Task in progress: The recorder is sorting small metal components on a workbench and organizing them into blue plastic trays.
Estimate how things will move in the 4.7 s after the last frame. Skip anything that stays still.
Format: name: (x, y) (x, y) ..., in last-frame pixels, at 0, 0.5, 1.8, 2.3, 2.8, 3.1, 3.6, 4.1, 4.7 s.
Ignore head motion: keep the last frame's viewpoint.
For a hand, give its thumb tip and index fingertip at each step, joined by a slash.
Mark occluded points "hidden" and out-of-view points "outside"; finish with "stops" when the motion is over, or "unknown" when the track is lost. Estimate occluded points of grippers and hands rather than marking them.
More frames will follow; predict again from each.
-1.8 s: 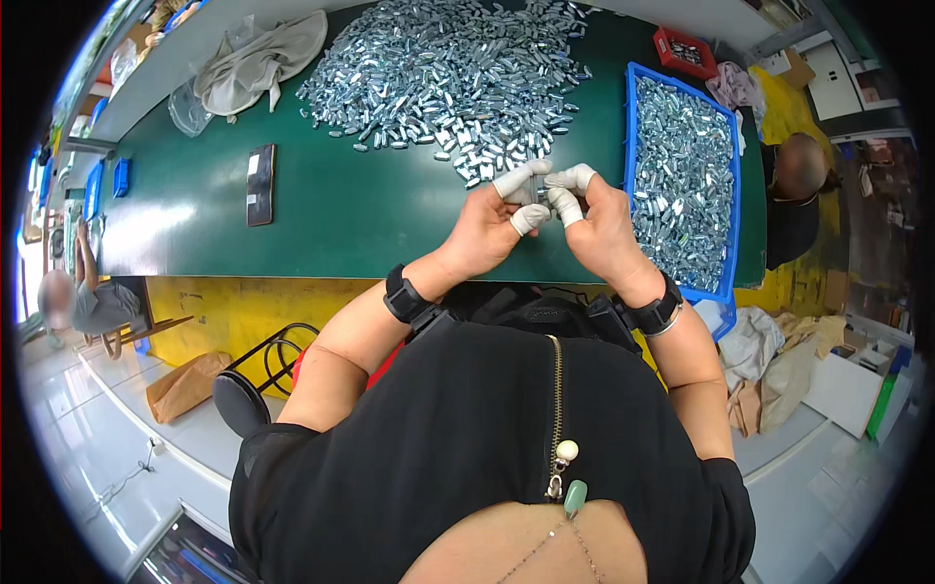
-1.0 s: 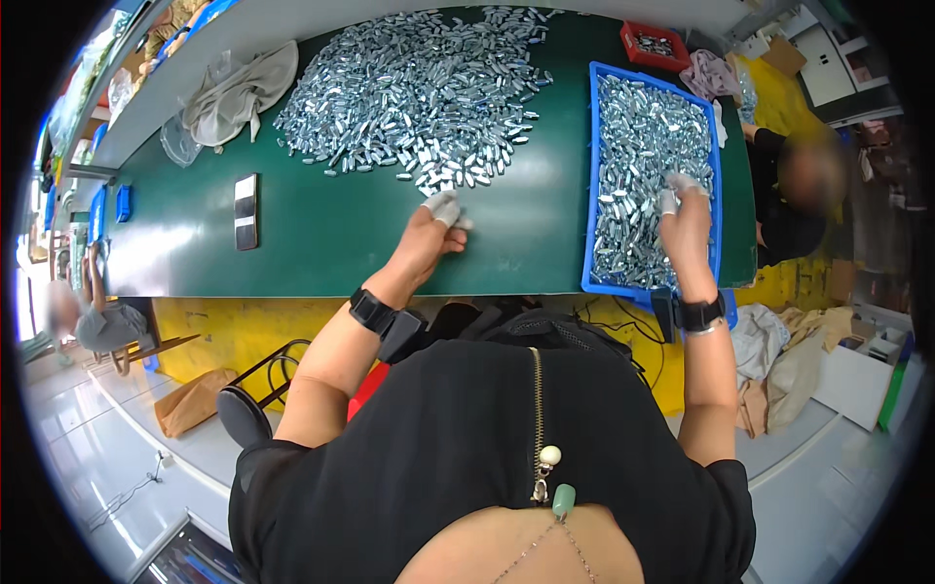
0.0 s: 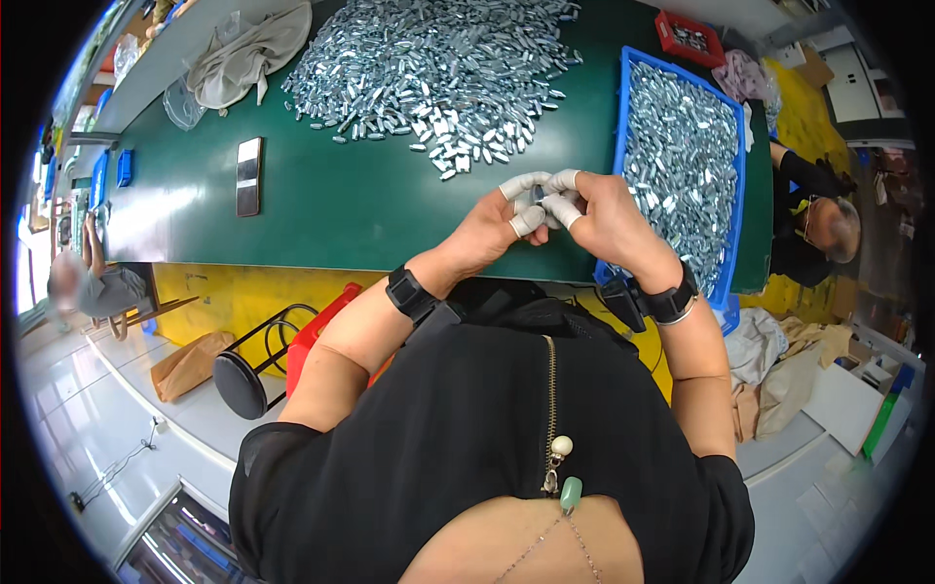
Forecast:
small metal ring gauge: (536, 196) (580, 242) (465, 200) (567, 250) (558, 265) (491, 230) (455, 216) (531, 246) (582, 266)
small silver threaded part: (545, 199) (588, 244) hidden hidden hidden hidden hidden hidden hidden
small silver threaded part: hidden hidden (483, 187) (576, 256) (567, 265) (497, 234) hidden hidden (591, 262)
left hand: (540, 203)/(555, 189) (588, 263)/(595, 220) (456, 192)/(476, 200) (574, 269)/(585, 237) (559, 289)/(574, 236) (500, 258)/(508, 202) (459, 236)/(461, 182) (538, 260)/(551, 209) (585, 271)/(598, 232)
right hand: (551, 202)/(550, 192) (595, 243)/(597, 249) (497, 191)/(499, 182) (591, 261)/(585, 250) (576, 261)/(578, 262) (507, 237)/(511, 225) (460, 209)/(465, 214) (544, 231)/(542, 234) (591, 257)/(591, 257)

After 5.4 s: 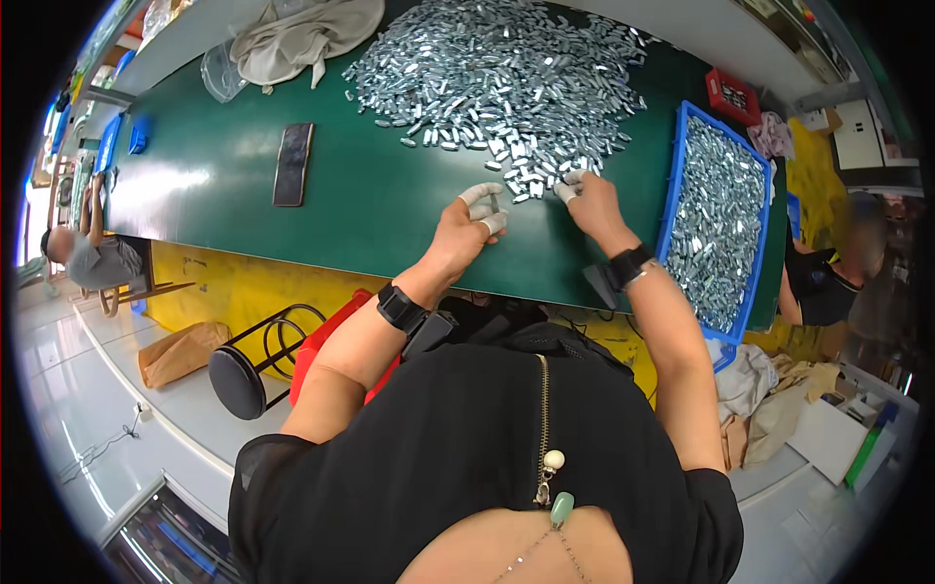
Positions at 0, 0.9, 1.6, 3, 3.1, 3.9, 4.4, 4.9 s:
small metal ring gauge: (492, 206) (603, 275) (540, 275) (503, 244) (493, 236) (570, 223) (637, 294) (602, 258)
small silver threaded part: (561, 181) (611, 272) (552, 272) hidden hidden hidden hidden hidden
small silver threaded part: hidden hidden hidden hidden (561, 174) (583, 222) (648, 303) (611, 270)
left hand: (505, 216)/(500, 191) (613, 284)/(615, 245) (541, 289)/(548, 247) (516, 252)/(508, 226) (506, 246)/(500, 222) (567, 223)/(591, 218) (641, 316)/(654, 265) (607, 286)/(619, 236)
right hand: (567, 189)/(571, 185) (618, 271)/(613, 263) (553, 274)/(553, 274) (577, 194)/(572, 185) (567, 184)/(563, 171) (591, 235)/(592, 220) (660, 308)/(661, 295) (625, 276)/(624, 263)

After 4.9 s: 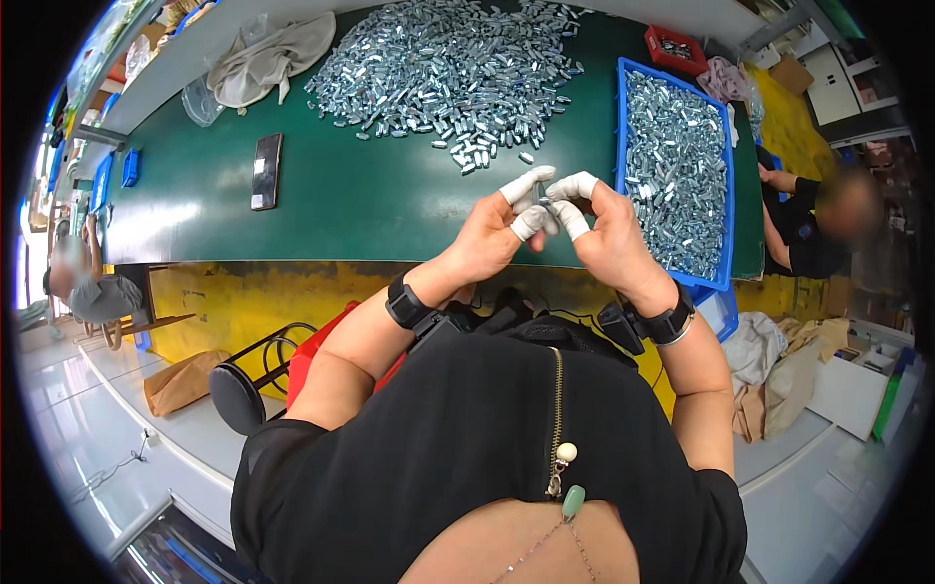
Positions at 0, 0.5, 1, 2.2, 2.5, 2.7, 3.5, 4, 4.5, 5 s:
small metal ring gauge: (536, 194) (515, 181) (555, 205) (453, 171) (463, 182) (470, 191) (512, 239) (503, 245) (493, 251) (482, 258)
small silver threaded part: (545, 201) (523, 183) (564, 206) hidden hidden hidden hidden hidden hidden hidden
small silver threaded part: hidden hidden hidden hidden hidden (508, 173) (521, 237) hidden hidden hidden
left hand: (545, 219)/(552, 172) (523, 204)/(529, 154) (562, 226)/(570, 177) (460, 177)/(460, 163) (474, 188)/(475, 169) (469, 179)/(481, 182) (514, 248)/(521, 213) (408, 242)/(415, 196) (412, 240)/(430, 205) (483, 267)/(493, 223)
right hand: (561, 205)/(557, 193) (531, 174)/(531, 183) (571, 201)/(569, 216) (620, 174)/(623, 168) (539, 165)/(546, 161) (511, 175)/(511, 170) (532, 244)/(521, 228) (421, 220)/(424, 214) (417, 224)/(421, 228) (494, 247)/(501, 252)

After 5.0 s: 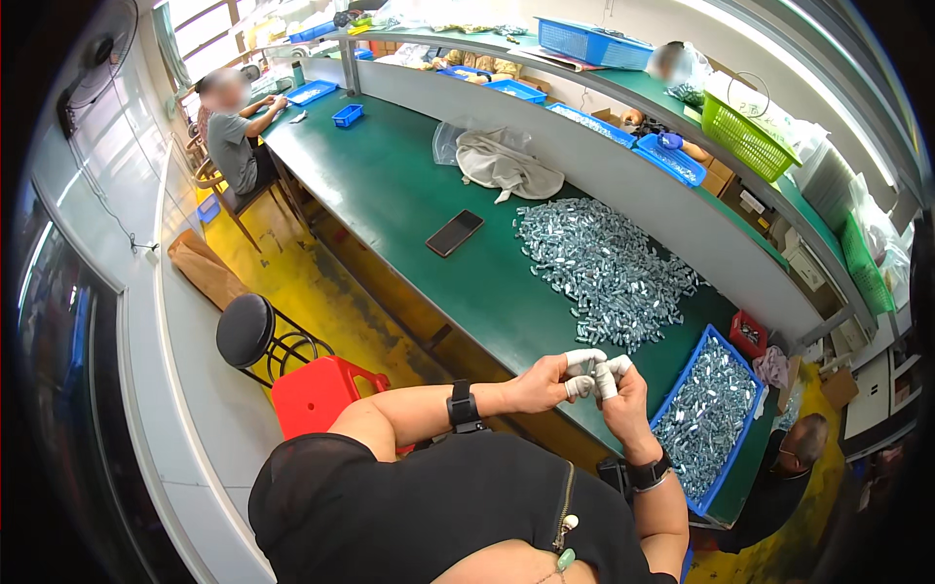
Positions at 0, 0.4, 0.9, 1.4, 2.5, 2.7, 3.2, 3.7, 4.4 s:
small metal ring gauge: (589, 371) hidden hidden hidden (571, 333) (582, 338) (631, 362) (634, 387) (598, 331)
small silver threaded part: hidden hidden hidden hidden (610, 354) (610, 346) (636, 366) (639, 390) (602, 332)
left hand: (590, 374)/(605, 358) (591, 373)/(607, 356) (572, 350)/(585, 335) (615, 375)/(627, 370) (573, 336)/(576, 333) (584, 332)/(588, 337) (633, 363)/(640, 367) (630, 402)/(647, 377) (593, 348)/(614, 332)
right hand: (597, 371)/(597, 377) (599, 364)/(599, 366) (580, 338)/(577, 344) (622, 374)/(620, 377) (603, 353)/(607, 359) (611, 348)/(612, 351) (643, 371)/(646, 363) (645, 395)/(645, 390) (609, 335)/(610, 334)

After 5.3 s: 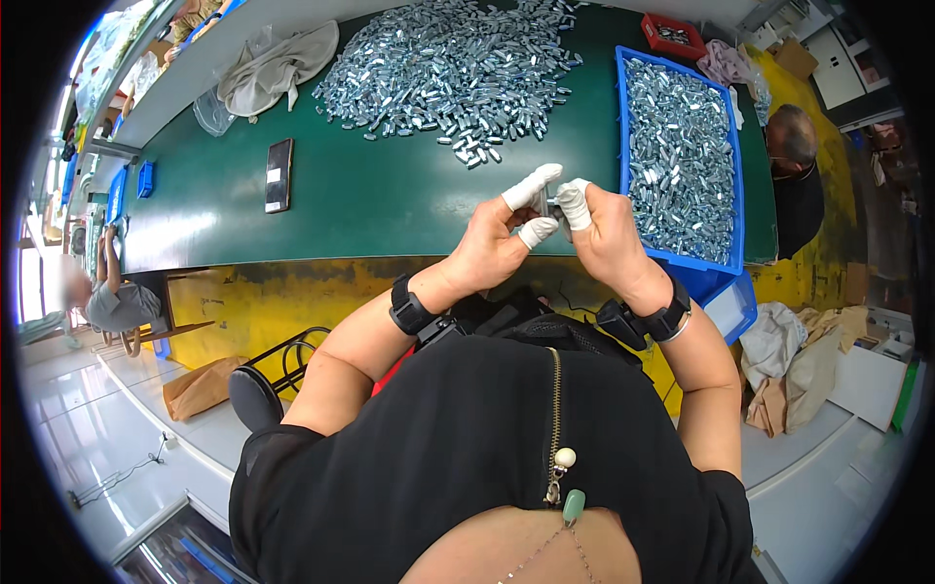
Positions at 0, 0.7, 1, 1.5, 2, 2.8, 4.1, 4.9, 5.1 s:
small metal ring gauge: (544, 200) (537, 193) (524, 185) (464, 193) (425, 200) (571, 189) (459, 177) (602, 201) hidden
small silver threaded part: (554, 200) (544, 192) (540, 183) hidden hidden hidden hidden hidden hidden
small silver threaded part: hidden hidden hidden hidden (482, 163) (581, 191) hidden hidden hidden
small silver threaded part: hidden hidden hidden hidden hidden hidden (506, 161) (609, 200) hidden
left hand: (553, 227)/(554, 169) (537, 212)/(552, 177) (537, 204)/(539, 159) (462, 182)/(464, 172) (429, 201)/(432, 188) (583, 213)/(585, 171) (462, 180)/(465, 168) (598, 199)/(610, 201) (655, 236)/(654, 215)
right hand: (553, 189)/(568, 212) (552, 197)/(553, 182) (546, 190)/(548, 184) (629, 171)/(633, 170) (481, 171)/(481, 160) (589, 186)/(586, 187) (511, 163)/(516, 156) (615, 205)/(613, 189) (660, 230)/(658, 216)

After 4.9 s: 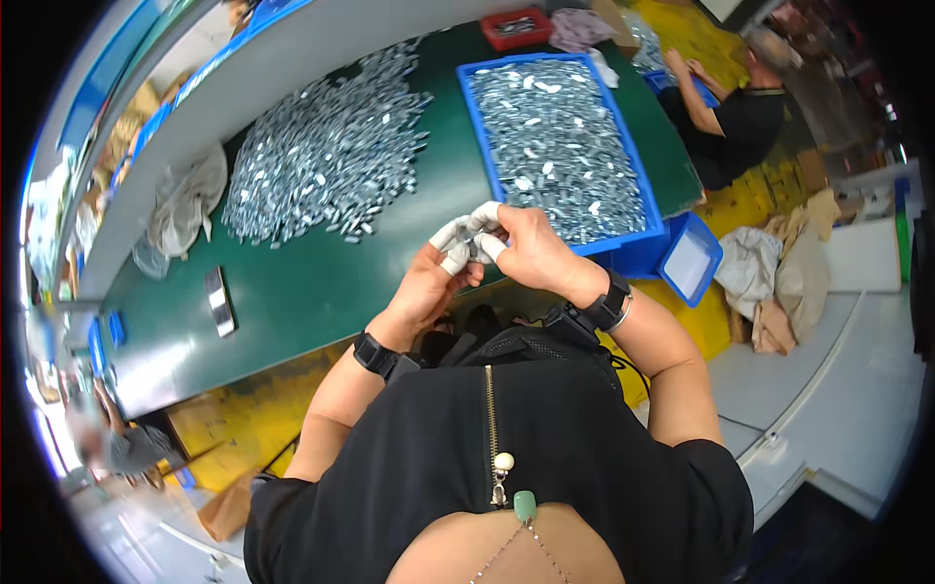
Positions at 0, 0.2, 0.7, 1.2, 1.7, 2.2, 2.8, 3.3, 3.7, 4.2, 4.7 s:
small metal ring gauge: (469, 238) hidden hidden hidden hidden (401, 256) (385, 235) (417, 264) (404, 272) (348, 252) hidden
small silver threaded part: hidden hidden hidden hidden hidden (426, 189) (391, 226) (422, 261) (413, 268) (348, 250) hidden
left hand: (460, 239)/(481, 232) (525, 253)/(527, 227) (514, 248)/(509, 211) (457, 230)/(469, 206) (446, 233)/(460, 231) (407, 264)/(403, 243) (371, 232)/(397, 226) (431, 279)/(418, 240) (418, 287)/(404, 245) (351, 266)/(358, 235) (403, 245)/(414, 227)
right hand: (483, 236)/(477, 221) (536, 241)/(529, 228) (520, 229)/(521, 232) (454, 224)/(454, 223) (507, 223)/(507, 218) (425, 194)/(427, 187) (399, 227)/(392, 217) (432, 258)/(426, 248) (417, 262)/(417, 258) (348, 250)/(355, 250) (413, 231)/(419, 236)

